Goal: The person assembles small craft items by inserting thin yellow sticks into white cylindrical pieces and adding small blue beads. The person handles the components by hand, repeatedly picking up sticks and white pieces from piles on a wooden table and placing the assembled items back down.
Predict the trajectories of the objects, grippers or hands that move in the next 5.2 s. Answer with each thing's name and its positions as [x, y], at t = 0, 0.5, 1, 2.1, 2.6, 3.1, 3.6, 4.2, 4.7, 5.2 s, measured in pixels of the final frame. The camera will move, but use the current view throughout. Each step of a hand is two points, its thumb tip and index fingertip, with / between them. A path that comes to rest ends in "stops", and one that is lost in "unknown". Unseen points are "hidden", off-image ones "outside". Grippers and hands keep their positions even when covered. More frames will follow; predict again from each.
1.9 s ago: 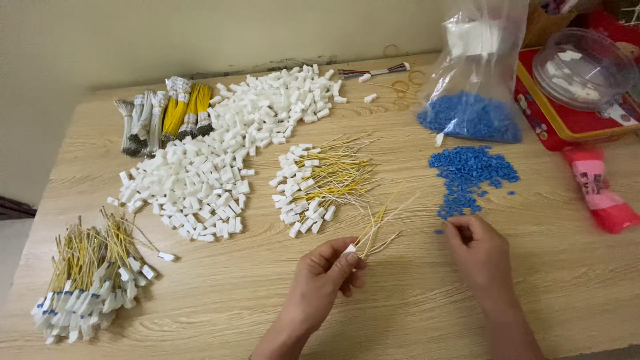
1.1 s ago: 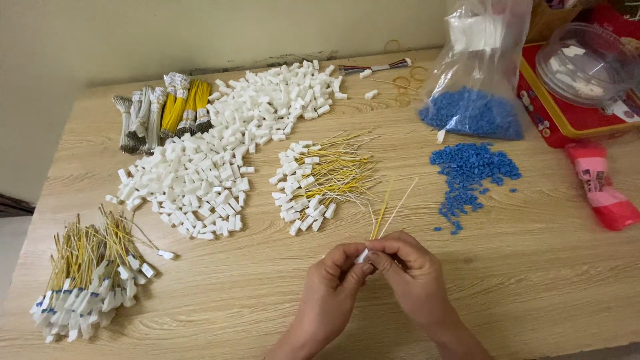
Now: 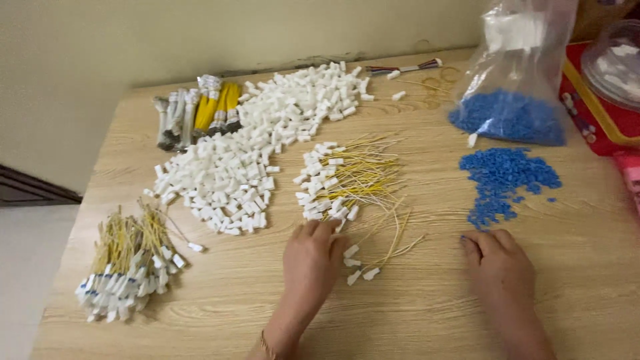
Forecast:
white connector with yellow and white wires: hidden hidden [318, 216] [378, 258] [396, 272] stops
white connector with yellow and white wires: hidden hidden hidden hidden hidden [317, 215] [289, 237] [385, 259] stops
small blue bead: hidden hidden [408, 247] hidden [398, 264] [398, 264] [398, 264] hidden hidden hidden
left hand: [344, 239]/[337, 224] [309, 203]/[303, 197] [321, 226]/[313, 204] [384, 266]/[382, 251] [313, 225]/[311, 205] [321, 222]/[314, 219] [285, 242]/[286, 232] [394, 266]/[392, 251] [395, 272]/[394, 255] [391, 264]/[393, 253]
right hand: [465, 241]/[469, 235] [454, 253]/[458, 244] [410, 257]/[408, 244] [395, 270]/[384, 250] [496, 253]/[497, 241] [478, 240]/[494, 242] [488, 243]/[494, 244] [395, 261]/[395, 255] [399, 260]/[395, 255] [403, 274]/[389, 250]

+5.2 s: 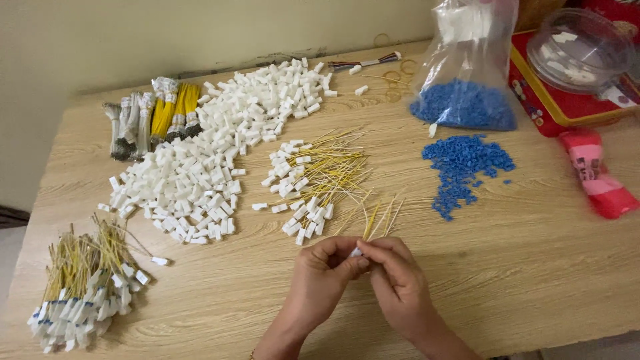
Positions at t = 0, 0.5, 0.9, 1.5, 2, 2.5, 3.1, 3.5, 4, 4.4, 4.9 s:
white connector with yellow and white wires: [357, 251] [337, 251] [337, 251] [337, 251] hidden hidden hidden hidden hidden hidden hidden
white connector with yellow and white wires: [260, 206] [260, 206] [287, 215] [327, 229] [362, 247] [368, 247] [316, 247] [321, 249] [321, 249] [321, 249] hidden
white connector with yellow and white wires: hidden hidden hidden hidden hidden hidden hidden hidden hidden [287, 204] [355, 250]
small blue bead: hidden hidden hidden [395, 238] [384, 240] [371, 243] hidden hidden hidden hidden hidden
left hand: [364, 258]/[366, 247] [350, 265]/[339, 233] [260, 210]/[258, 199] [327, 236]/[331, 227] [368, 259]/[369, 241] [367, 259]/[369, 242] [325, 252]/[320, 237] [277, 215]/[272, 202] [294, 199]/[284, 185] [288, 210]/[285, 200] [363, 261]/[357, 244]
right hand: [375, 267]/[361, 244] [453, 228]/[464, 220] [449, 226]/[457, 221] [400, 247]/[399, 235] [372, 243]/[368, 240] [374, 253]/[366, 242] [436, 223]/[447, 214] [437, 218]/[448, 216] [442, 228]/[447, 224] [425, 238]/[421, 235] [368, 247]/[365, 246]

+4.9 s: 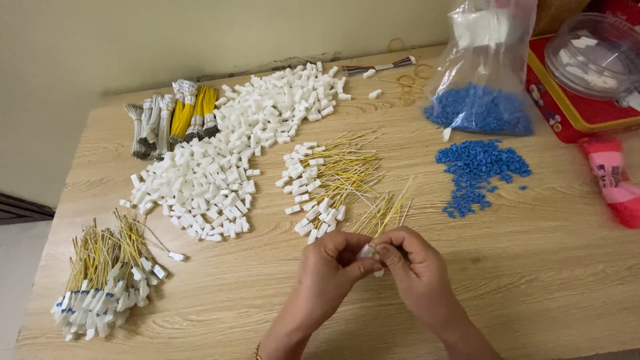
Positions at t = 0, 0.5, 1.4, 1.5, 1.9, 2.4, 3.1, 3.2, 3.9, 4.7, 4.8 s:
white connector with yellow and white wires: [367, 251] [372, 253] [340, 259] [338, 252] [333, 249] [333, 249] [333, 249] [333, 249] hidden hidden hidden
white connector with yellow and white wires: hidden hidden hidden hidden hidden hidden hidden hidden [348, 218] [361, 239] [362, 239]
small blue bead: hidden hidden hidden hidden hidden [426, 214] [411, 223] [413, 224] [429, 227] hidden hidden
left hand: [375, 262]/[369, 245] [382, 265]/[377, 251] [354, 269]/[347, 241] [349, 266]/[341, 239] [321, 234]/[314, 222] [301, 189]/[300, 181] [314, 189]/[310, 181] [314, 188]/[310, 181] [351, 226]/[352, 211] [369, 246]/[368, 233] [369, 247]/[370, 232]
right hand: [380, 249]/[377, 247] [381, 251]/[376, 240] [450, 222]/[456, 209] [455, 223]/[459, 211] [442, 211]/[448, 206] [452, 204]/[459, 204] [407, 230]/[409, 218] [408, 228]/[410, 221] [436, 233]/[427, 226] [372, 238]/[366, 231] [372, 238]/[366, 231]

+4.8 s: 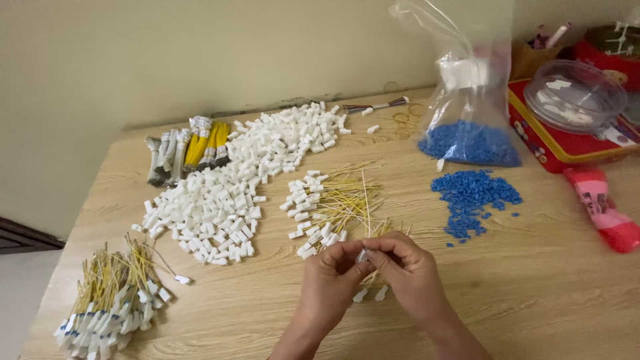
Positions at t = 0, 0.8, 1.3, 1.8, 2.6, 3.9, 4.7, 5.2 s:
white connector with yellow and white wires: [363, 255] [356, 254] [355, 288] [355, 288] hidden hidden hidden hidden
white connector with yellow and white wires: hidden hidden hidden hidden [361, 274] [368, 274] [353, 289] [353, 289]
small blue bead: [435, 267] [435, 267] [435, 267] [446, 266] [386, 266] hidden hidden hidden
left hand: [370, 262]/[371, 248] [359, 259]/[364, 250] [329, 258]/[325, 245] [307, 218]/[305, 213] [368, 284]/[369, 267] [373, 279]/[374, 267] [325, 233]/[316, 223] [314, 226]/[311, 224]
right hand: [373, 254]/[367, 247] [371, 266]/[357, 249] [459, 273]/[457, 259] [436, 275]/[437, 263] [386, 281]/[383, 272] [385, 286]/[375, 263] [445, 246]/[453, 236] [442, 247]/[453, 246]

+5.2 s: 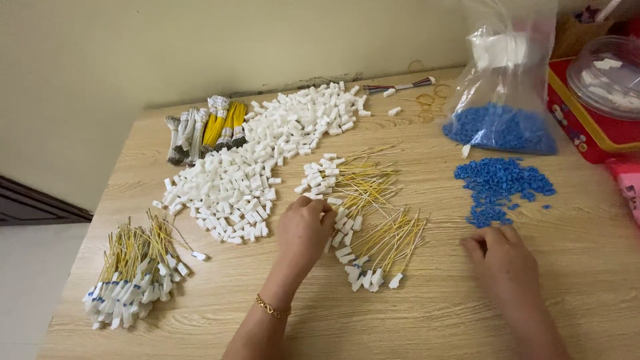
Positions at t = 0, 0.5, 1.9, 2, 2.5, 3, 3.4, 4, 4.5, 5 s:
white connector with yellow and white wires: hidden hidden [373, 231] [386, 248] [411, 289] [396, 274] [368, 273] hidden hidden hidden
white connector with yellow and white wires: hidden hidden hidden hidden hidden hidden hidden hidden [318, 172] [382, 253]
left hand: [331, 213]/[328, 211] [335, 170]/[334, 161] [376, 242]/[374, 226] [394, 259]/[392, 243] [422, 303]/[417, 282] [401, 289]/[399, 272] [378, 284]/[365, 257] [318, 162]/[315, 154] [324, 182]/[314, 177] [396, 268]/[390, 250]
right hand: [465, 241]/[477, 240] [479, 245]/[486, 238] [425, 253]/[419, 245] [417, 252]/[410, 244] [423, 291]/[415, 276] [420, 287]/[410, 266] [495, 244]/[506, 234] [490, 238]/[502, 238] [496, 245]/[500, 237] [397, 254]/[391, 245]

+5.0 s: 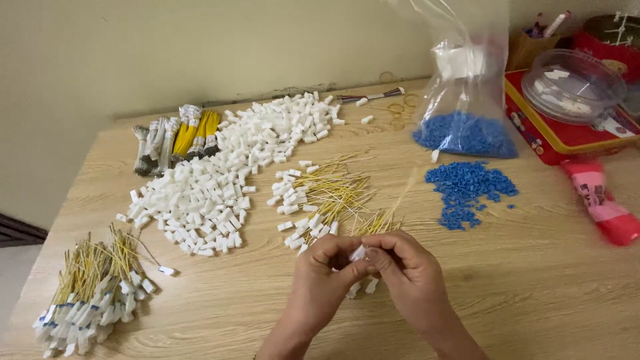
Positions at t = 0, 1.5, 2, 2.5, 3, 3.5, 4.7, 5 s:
white connector with yellow and white wires: [358, 253] [344, 272] [345, 284] hidden hidden hidden hidden hidden
left hand: [371, 266]/[365, 250] [343, 278]/[342, 254] [297, 204]/[292, 189] [294, 176]/[293, 165] [321, 171]/[315, 169] [314, 170]/[317, 168] [376, 295]/[375, 275] [376, 291]/[375, 272]
right hand: [371, 253]/[366, 245] [475, 231]/[481, 222] [450, 225]/[456, 214] [446, 228]/[451, 223] [455, 223]/[464, 224] [431, 259]/[427, 249] [381, 282]/[379, 277] [381, 283]/[374, 273]

